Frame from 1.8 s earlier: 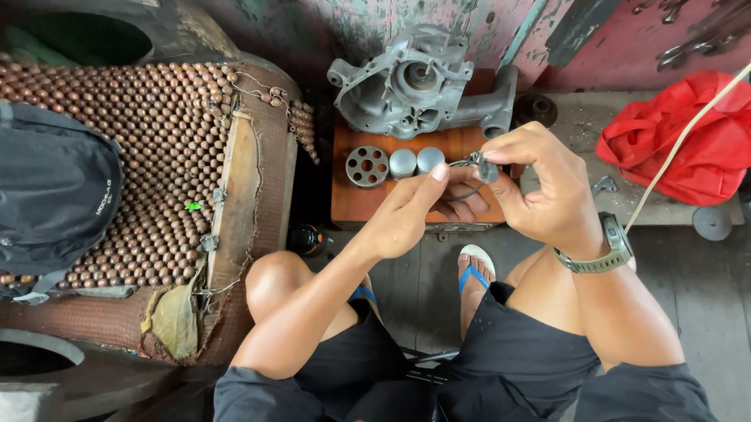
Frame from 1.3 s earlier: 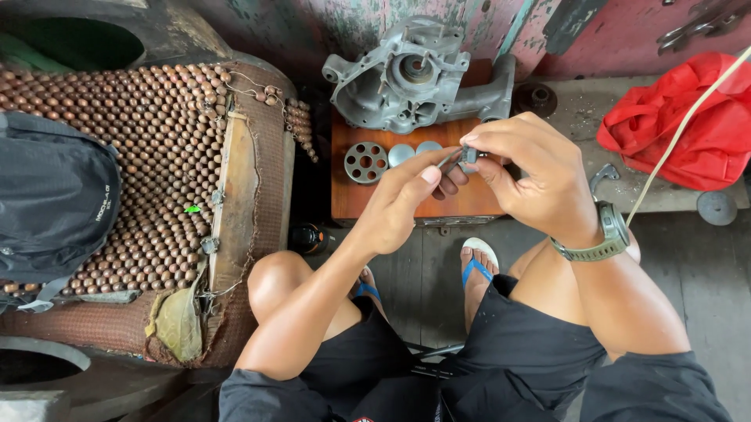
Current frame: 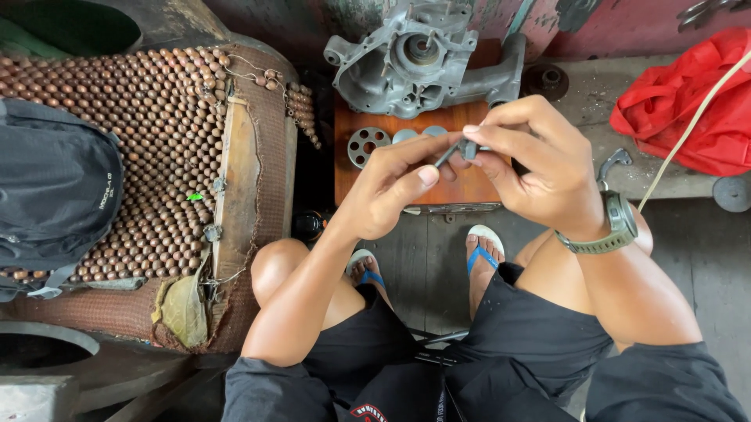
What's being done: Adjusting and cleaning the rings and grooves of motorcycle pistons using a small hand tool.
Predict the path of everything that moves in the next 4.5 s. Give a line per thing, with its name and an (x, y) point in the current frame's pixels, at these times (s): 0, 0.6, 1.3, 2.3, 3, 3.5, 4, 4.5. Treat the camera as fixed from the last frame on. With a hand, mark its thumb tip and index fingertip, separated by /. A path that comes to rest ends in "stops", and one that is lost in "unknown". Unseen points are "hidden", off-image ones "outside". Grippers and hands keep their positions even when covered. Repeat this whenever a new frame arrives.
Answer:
blue-handled scraping tool: (476, 149) (480, 145) (475, 146) (479, 145) (481, 149) (483, 139) stops
left hand: (432, 171)/(463, 136) (441, 173)/(464, 128) (441, 185)/(454, 115) (448, 193)/(457, 116) (449, 195)/(455, 116) (452, 192)/(454, 168) (447, 188)/(444, 186) (450, 174)/(448, 189)
right hand: (471, 145)/(466, 131) (476, 143)/(469, 125) (485, 143)/(473, 132) (485, 143)/(471, 131) (487, 152)/(473, 135) (489, 137)/(477, 124) stops

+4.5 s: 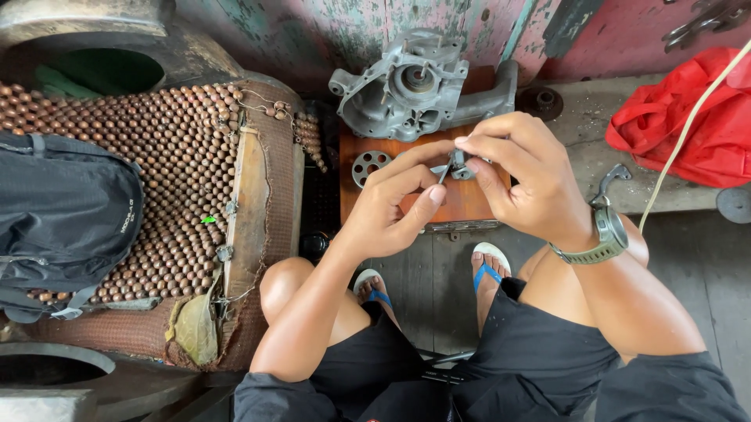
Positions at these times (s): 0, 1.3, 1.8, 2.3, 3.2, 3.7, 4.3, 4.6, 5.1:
blue-handled scraping tool: (468, 157) (463, 168) (458, 172) (459, 174) (513, 130) (482, 137) (513, 141) (509, 142) (500, 139)
thin dark piston ring: (445, 171) (445, 177) (443, 178) (445, 179) (437, 176) (438, 204) (433, 204) (431, 203) (427, 203)
left hand: (439, 188)/(440, 203) (442, 198)/(428, 194) (447, 197)/(455, 157) (449, 196)/(453, 148) (445, 188)/(453, 152) (447, 219)/(447, 189) (423, 220)/(438, 198) (447, 209)/(438, 195) (414, 182)/(411, 145)
right hand: (474, 153)/(461, 144) (471, 161)/(455, 155) (466, 169)/(455, 163) (468, 171)/(456, 163) (468, 157)/(450, 149) (490, 135)/(478, 128) (512, 141)/(506, 131) (506, 142)/(500, 134) (498, 140)/(492, 130)

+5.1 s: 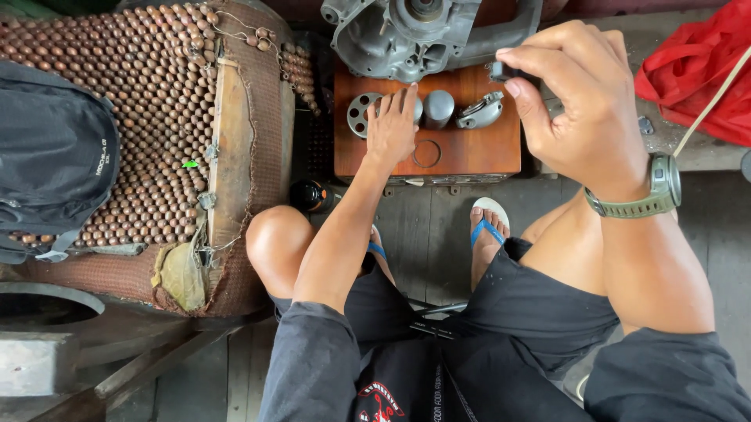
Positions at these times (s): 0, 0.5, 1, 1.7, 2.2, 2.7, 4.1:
blue-handled scraping tool: (514, 73) (525, 67) (516, 78) (484, 46) (471, 38) (488, 62) (477, 91)
silver motorcycle piston: (410, 110) (407, 108) (467, 94) hidden hidden outside outside
left hand: (414, 128)/(413, 85) (410, 117)/(399, 67) (429, 103)/(421, 51) (426, 95)/(402, 27) (410, 91)/(380, 29) (433, 99)/(400, 38) (423, 101)/(402, 40)
right hand: (511, 74)/(505, 61) (518, 73)/(513, 56) (504, 82)/(495, 57) (451, 66)/(421, 56) (439, 58)/(413, 37) (450, 84)/(420, 74) (436, 105)/(407, 93)

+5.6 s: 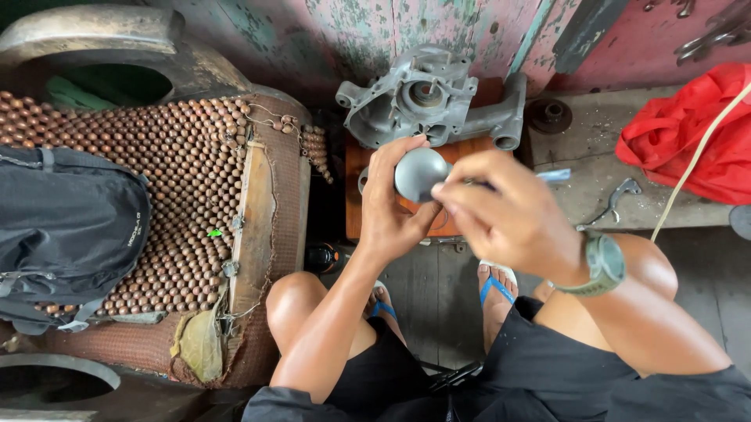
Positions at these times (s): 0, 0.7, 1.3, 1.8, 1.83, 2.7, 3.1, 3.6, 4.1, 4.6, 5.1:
blue-handled scraping tool: (490, 186) (507, 153) (490, 187) (482, 191) (486, 182) (497, 173) (495, 180) (510, 168) (512, 172) (495, 189) (496, 191)
silver motorcycle piston: (421, 175) (417, 178) (420, 178) (417, 177) (416, 178) (412, 178) (423, 182) (433, 188) stops
left hand: (439, 192)/(422, 144) (444, 189)/(419, 147) (432, 199)/(421, 149) (434, 193)/(418, 150) (437, 192)/(417, 148) (437, 191)/(412, 148) (432, 198)/(424, 152) (444, 194)/(441, 157) stops
right hand: (453, 197)/(440, 192) (470, 155)/(461, 151) (455, 196)/(442, 198) (448, 201)/(433, 204) (453, 192)/(439, 195) (464, 179)/(451, 185) (460, 187)/(443, 193) (475, 167)/(452, 173) (466, 177)/(451, 180) (450, 197)/(437, 199) (456, 200)/(441, 203)

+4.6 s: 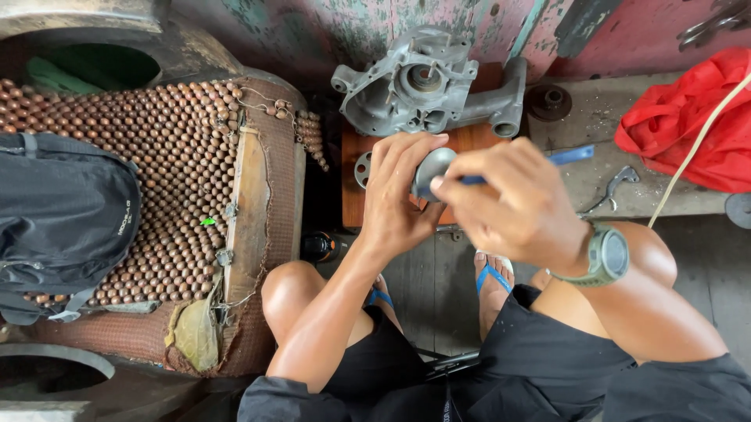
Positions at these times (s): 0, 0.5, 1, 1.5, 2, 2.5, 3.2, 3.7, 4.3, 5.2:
blue-handled scraping tool: (499, 173) (500, 175) (496, 175) (500, 175) (512, 160) (513, 135) (491, 151) (496, 145) (510, 127) (508, 131)
right hand: (452, 182)/(438, 184) (457, 185)/(442, 188) (455, 186)/(442, 187) (454, 189)/(440, 188) (460, 175)/(448, 166) (468, 157)/(451, 152) (459, 180)/(428, 189) (463, 175)/(433, 183) (474, 154)/(450, 158) (477, 156)/(445, 157)

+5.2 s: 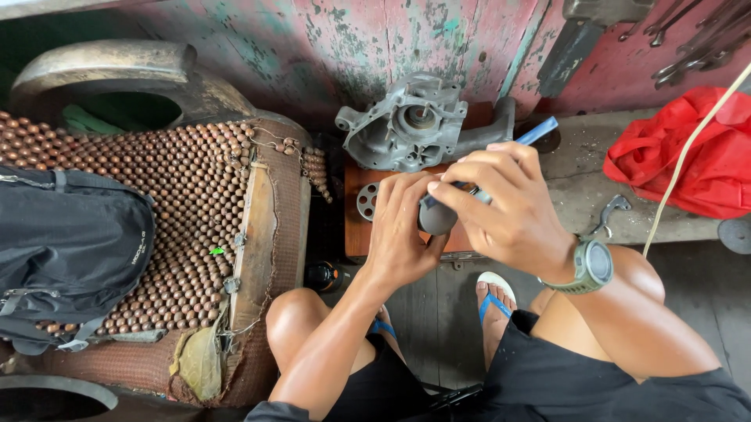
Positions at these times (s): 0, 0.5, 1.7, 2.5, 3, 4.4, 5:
blue-handled scraping tool: (488, 164) (488, 174) (491, 164) (486, 178) (490, 172) (487, 180) (488, 187)
left hand: (443, 214)/(440, 181) (438, 215)/(439, 180) (442, 216)/(436, 180) (439, 218)/(438, 180) (442, 213)/(436, 182) (435, 214)/(426, 174) (444, 213)/(435, 181)
right hand: (463, 185)/(434, 187) (452, 198)/(431, 197) (462, 183)/(434, 182) (457, 198)/(427, 198) (454, 190)/(430, 188) (457, 188)/(439, 184) (455, 196)/(432, 187)

